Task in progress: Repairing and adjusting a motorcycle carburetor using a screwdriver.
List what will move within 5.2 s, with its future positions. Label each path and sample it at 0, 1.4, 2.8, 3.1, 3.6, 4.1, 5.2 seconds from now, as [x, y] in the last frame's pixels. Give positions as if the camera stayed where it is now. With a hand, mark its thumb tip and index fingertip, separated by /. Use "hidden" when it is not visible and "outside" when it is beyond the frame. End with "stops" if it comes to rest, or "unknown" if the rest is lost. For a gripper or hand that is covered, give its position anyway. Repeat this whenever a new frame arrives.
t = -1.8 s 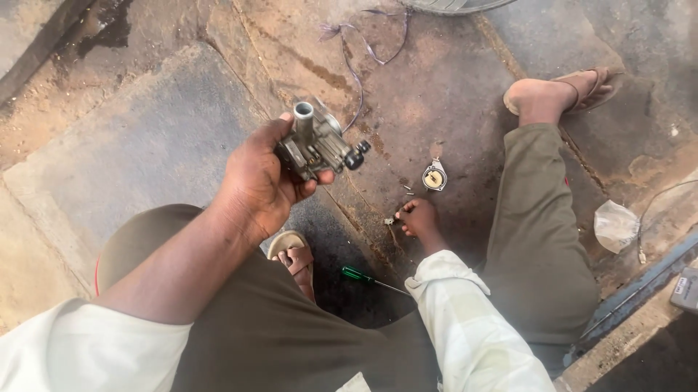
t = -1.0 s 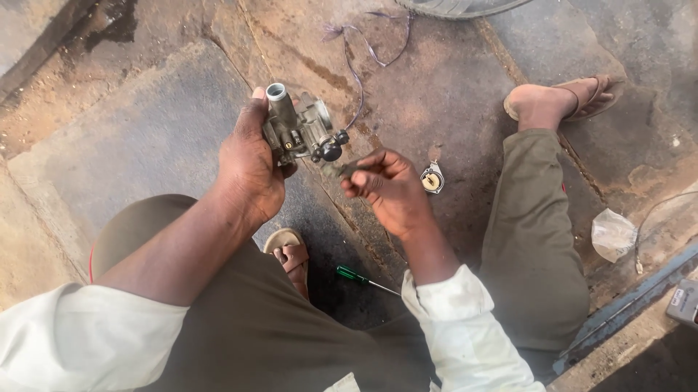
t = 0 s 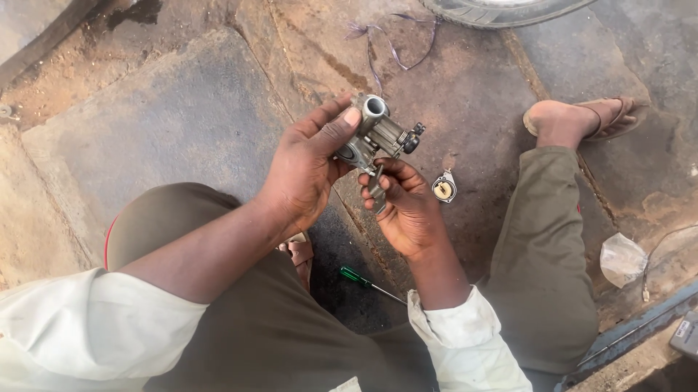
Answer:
metal motorcycle carburetor: [376, 135] [363, 132] [363, 147] [364, 147] [365, 142] [373, 146] [383, 135]
small bent metal bracket: [376, 188] [386, 173] [380, 178] [375, 187] [390, 174] [389, 162] [387, 148]
left hand: [346, 117]/[353, 98] [344, 115]/[360, 95] [345, 125]/[355, 138] [342, 122]/[355, 139] [355, 125]/[361, 134] [370, 134]/[368, 135] [370, 155]/[379, 114]
right hand: [385, 181]/[378, 166] [388, 178]/[384, 167] [380, 183]/[385, 175] [380, 183]/[385, 176] [395, 180]/[395, 172] [400, 176]/[401, 169] [379, 181]/[395, 155]

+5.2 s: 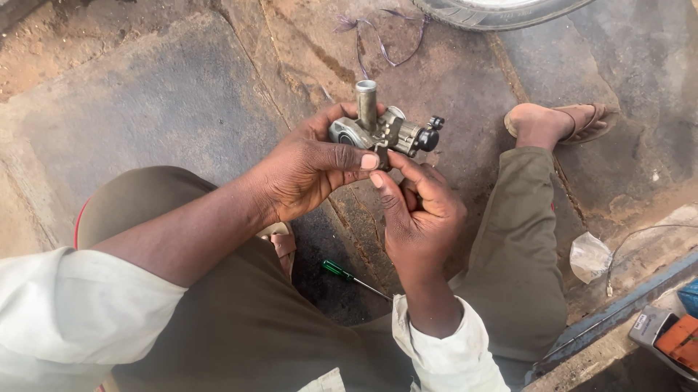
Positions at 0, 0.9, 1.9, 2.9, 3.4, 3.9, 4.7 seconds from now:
metal motorcycle carburetor: [382, 131] [372, 133] [363, 142] [362, 151] [356, 152] [363, 151] [373, 154]
small bent metal bracket: [386, 144] [366, 146] [349, 166] [373, 151] [374, 153] [383, 161] [360, 183]
left hand: [368, 150]/[378, 109] [346, 135]/[362, 112] [333, 105]/[364, 121] [351, 117]/[353, 128] [341, 120]/[343, 135] [344, 127]/[357, 128] [349, 137]/[371, 128]
right hand: [376, 178]/[394, 151] [390, 178]/[389, 167] [379, 174]/[375, 174] [385, 160]/[376, 169] [373, 165]/[370, 173] [378, 178]/[399, 151] [374, 191]/[393, 162]

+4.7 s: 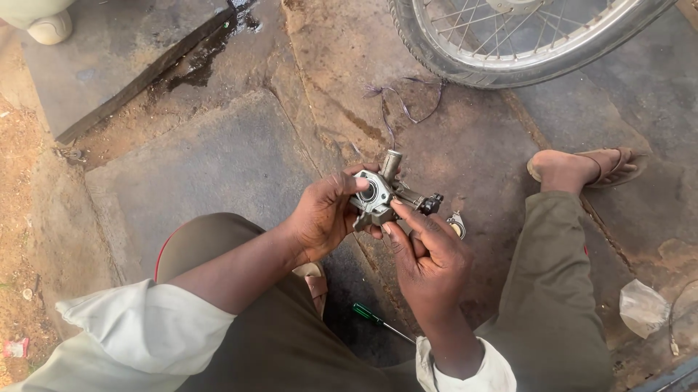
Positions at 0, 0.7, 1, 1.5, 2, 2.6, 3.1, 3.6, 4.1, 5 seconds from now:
small bent metal bracket: [373, 218] [348, 229] [349, 229] [352, 228] [387, 205] [375, 201] [378, 204] [389, 211] [393, 204] [384, 212]
right hand: [386, 224]/[400, 199] [367, 234]/[377, 209] [365, 234]/[377, 210] [369, 234]/[380, 211] [399, 227]/[385, 224] [394, 228]/[390, 225] [393, 224]/[390, 232] [387, 229]/[390, 230] [379, 229]/[385, 213] [375, 237]/[388, 222]

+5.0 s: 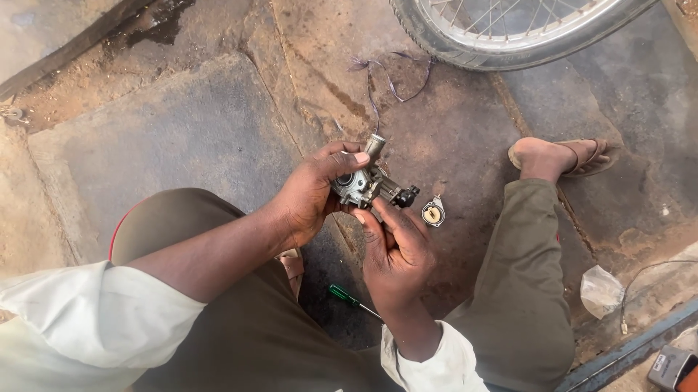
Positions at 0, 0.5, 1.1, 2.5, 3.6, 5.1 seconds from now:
metal motorcycle carburetor: [369, 182] [368, 175] [372, 180] [384, 173] [391, 174] [372, 145]
small bent metal bracket: [374, 189] [380, 187] [374, 182] [376, 182] [408, 215] [364, 134]
left hand: [363, 155]/[367, 155] [357, 151]/[363, 147] [359, 158]/[367, 154] [361, 185]/[372, 141] [383, 225]/[388, 149] [346, 154]/[361, 133]
right hand: [363, 216]/[378, 200] [366, 214]/[378, 198] [362, 208]/[374, 194] [363, 208]/[382, 196] [376, 222]/[389, 205] [364, 188]/[370, 176]

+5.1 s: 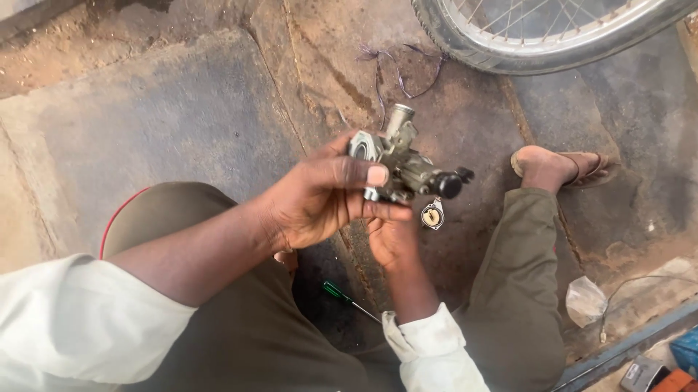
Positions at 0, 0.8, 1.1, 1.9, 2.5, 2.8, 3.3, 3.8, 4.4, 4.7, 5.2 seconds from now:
metal motorcycle carburetor: [404, 163] [393, 166] [397, 166] [388, 166] [384, 164] [388, 164] [400, 172] [399, 185] [377, 186] [341, 138] [314, 125]
small bent metal bracket: [397, 150] [404, 160] [408, 164] [406, 170] [402, 165] [410, 170] [413, 169] [416, 190] [339, 191] [316, 152] [299, 153]
green-handled screwdriver: [351, 302] [351, 302] [351, 302] [351, 302] [351, 302] [351, 302] [351, 302] [351, 302] [351, 302] [354, 274] [358, 229]
small silver screw: hidden [450, 198] [399, 193] [395, 192] [393, 189] [396, 196] [402, 206] [406, 216] [337, 216] [320, 178] [304, 170]
left hand: [380, 173]/[390, 147] [384, 170]/[387, 142] [389, 175]/[389, 144] [383, 153]/[384, 146] [380, 149]/[376, 146] [389, 152]/[380, 143] [391, 153]/[393, 151] [397, 166]/[405, 167] [357, 120]/[395, 148] [301, 97]/[344, 90] [275, 67]/[298, 77]
right hand: [372, 194]/[378, 182] [461, 207]/[472, 194] [395, 205]/[411, 189] [393, 198]/[403, 184] [393, 194]/[402, 180] [395, 191]/[409, 188] [385, 208]/[393, 197] [391, 226]/[422, 213] [359, 205]/[369, 191] [333, 288]/[341, 270] [390, 247]/[388, 222]

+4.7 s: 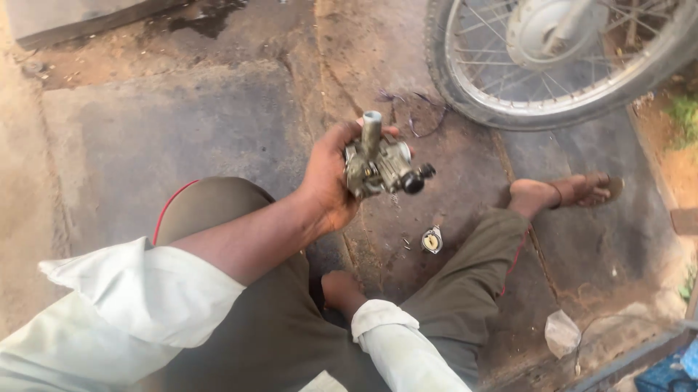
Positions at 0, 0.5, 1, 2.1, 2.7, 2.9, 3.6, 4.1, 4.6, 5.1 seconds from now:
metal motorcycle carburetor: [381, 163] [363, 150] [354, 116] [364, 128] [358, 131] [372, 142] [390, 166] [387, 162] [372, 151] [365, 146]
small bent metal bracket: [358, 172] [346, 171] [335, 132] [347, 144] [346, 140] [358, 142] [385, 164] [382, 160] [358, 164] [346, 158]
green-handled screwdriver: [364, 287] [368, 249] [416, 269] [420, 257] [442, 251] [474, 231] [494, 253] [491, 256] [460, 252] [409, 266]
small silver screw: [358, 195] [348, 186] [341, 151] [348, 160] [346, 160] [358, 165] [380, 185] [379, 180] [358, 181] [347, 175]
left hand: [353, 126]/[387, 125] [339, 101]/[355, 111] [325, 72]/[346, 75] [338, 87]/[354, 90] [330, 92]/[350, 94] [346, 103]/[371, 120] [371, 129]/[385, 157] [366, 123]/[381, 152] [352, 116]/[367, 122] [346, 105]/[366, 107]
right hand: [326, 310]/[335, 294] [395, 268]/[394, 245] [441, 300]/[449, 279] [426, 285]/[439, 272] [467, 295]/[497, 271] [532, 281]/[574, 260] [565, 283]/[624, 290] [561, 349]/[569, 314] [499, 286]/[523, 278] [415, 290]/[435, 278]

